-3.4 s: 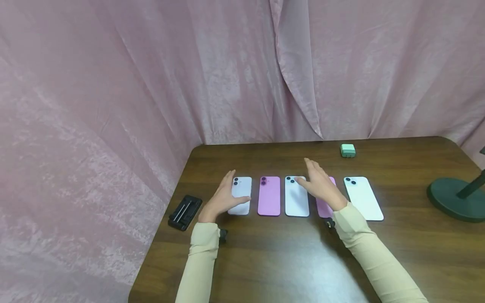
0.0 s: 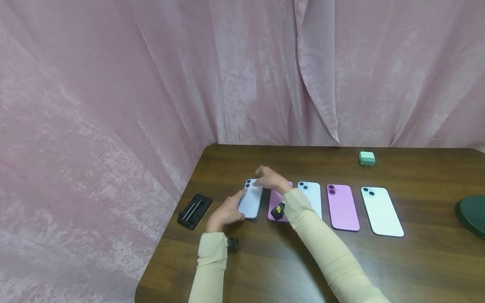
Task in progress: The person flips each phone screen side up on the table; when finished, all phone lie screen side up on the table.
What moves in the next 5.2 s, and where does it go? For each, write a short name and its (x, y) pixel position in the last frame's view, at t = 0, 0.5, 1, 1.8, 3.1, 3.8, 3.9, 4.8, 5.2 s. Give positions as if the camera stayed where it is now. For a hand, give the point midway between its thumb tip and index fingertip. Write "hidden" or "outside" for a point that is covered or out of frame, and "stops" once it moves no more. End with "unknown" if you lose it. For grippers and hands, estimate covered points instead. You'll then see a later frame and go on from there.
left hand: (244, 202) (255, 200) (255, 199) (249, 196) (241, 199) (241, 204) (241, 204) (242, 206) (243, 202)
right hand: (253, 178) (256, 175) (254, 172) (252, 175) (251, 184) (256, 186) (256, 186) (258, 185) (262, 182)

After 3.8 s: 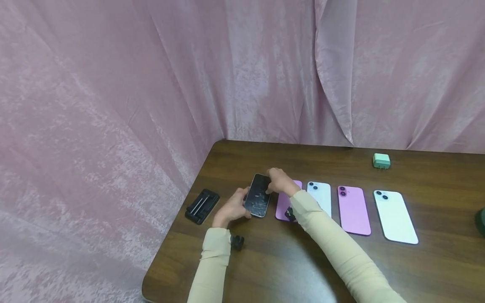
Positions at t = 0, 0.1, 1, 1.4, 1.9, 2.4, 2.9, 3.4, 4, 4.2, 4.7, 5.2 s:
left hand: (248, 201) (249, 202) (249, 204) (251, 200) (261, 191) (279, 194) (284, 203) stops
right hand: (264, 184) (264, 184) (266, 183) (271, 180) (280, 176) (290, 171) (290, 178) (293, 181) (294, 179) stops

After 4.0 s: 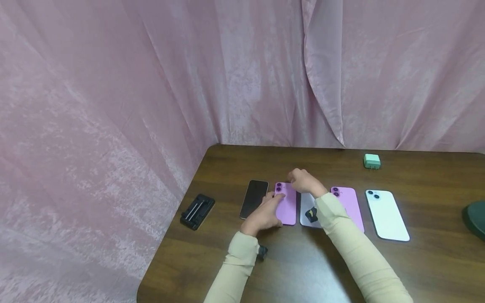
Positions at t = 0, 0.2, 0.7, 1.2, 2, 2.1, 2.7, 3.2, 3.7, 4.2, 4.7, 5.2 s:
left hand: (281, 209) (281, 208) (279, 205) (281, 206) (292, 203) (293, 203) (295, 201) (284, 201) (278, 201) (275, 205) (276, 211) (273, 209)

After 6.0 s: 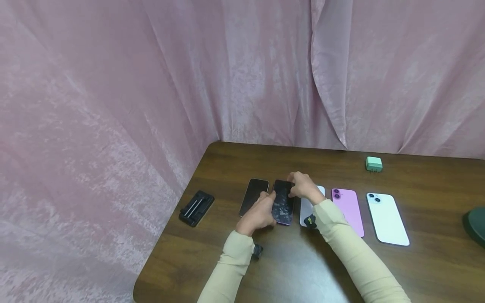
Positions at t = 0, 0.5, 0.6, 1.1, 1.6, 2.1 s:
left hand: (273, 206) (274, 206) (274, 206) (274, 203) (283, 190) (304, 203)
right hand: (286, 187) (286, 187) (286, 187) (285, 183) (291, 177) (307, 181)

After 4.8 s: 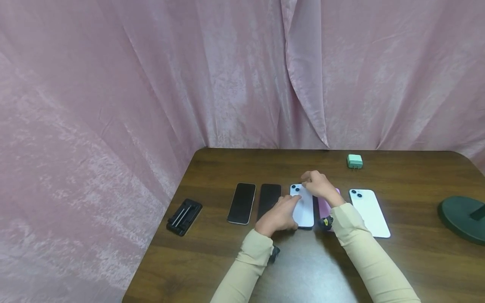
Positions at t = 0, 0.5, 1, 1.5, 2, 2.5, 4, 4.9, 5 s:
left hand: (297, 211) (307, 208) (303, 202) (296, 204) (294, 210) (290, 213) (289, 214) (293, 205) (295, 204)
right hand: (300, 180) (302, 177) (299, 177) (292, 183) (289, 187) (290, 193) (298, 194) (301, 184) (302, 184)

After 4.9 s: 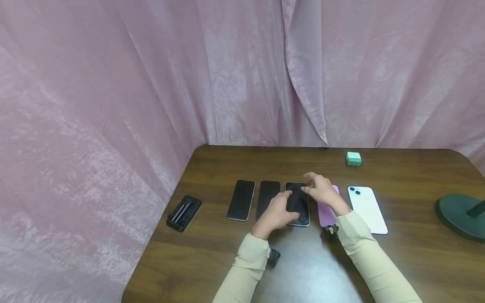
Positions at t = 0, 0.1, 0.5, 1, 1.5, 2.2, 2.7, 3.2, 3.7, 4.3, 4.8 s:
left hand: (292, 202) (294, 201) (306, 198) (318, 199) (324, 207) (324, 213) (324, 213) (324, 212) (333, 210) (329, 205) (327, 201)
right hand: (300, 182) (301, 181) (311, 179) (322, 179) (326, 182) (330, 185) (330, 184) (332, 181) (332, 179) (328, 179) (323, 183)

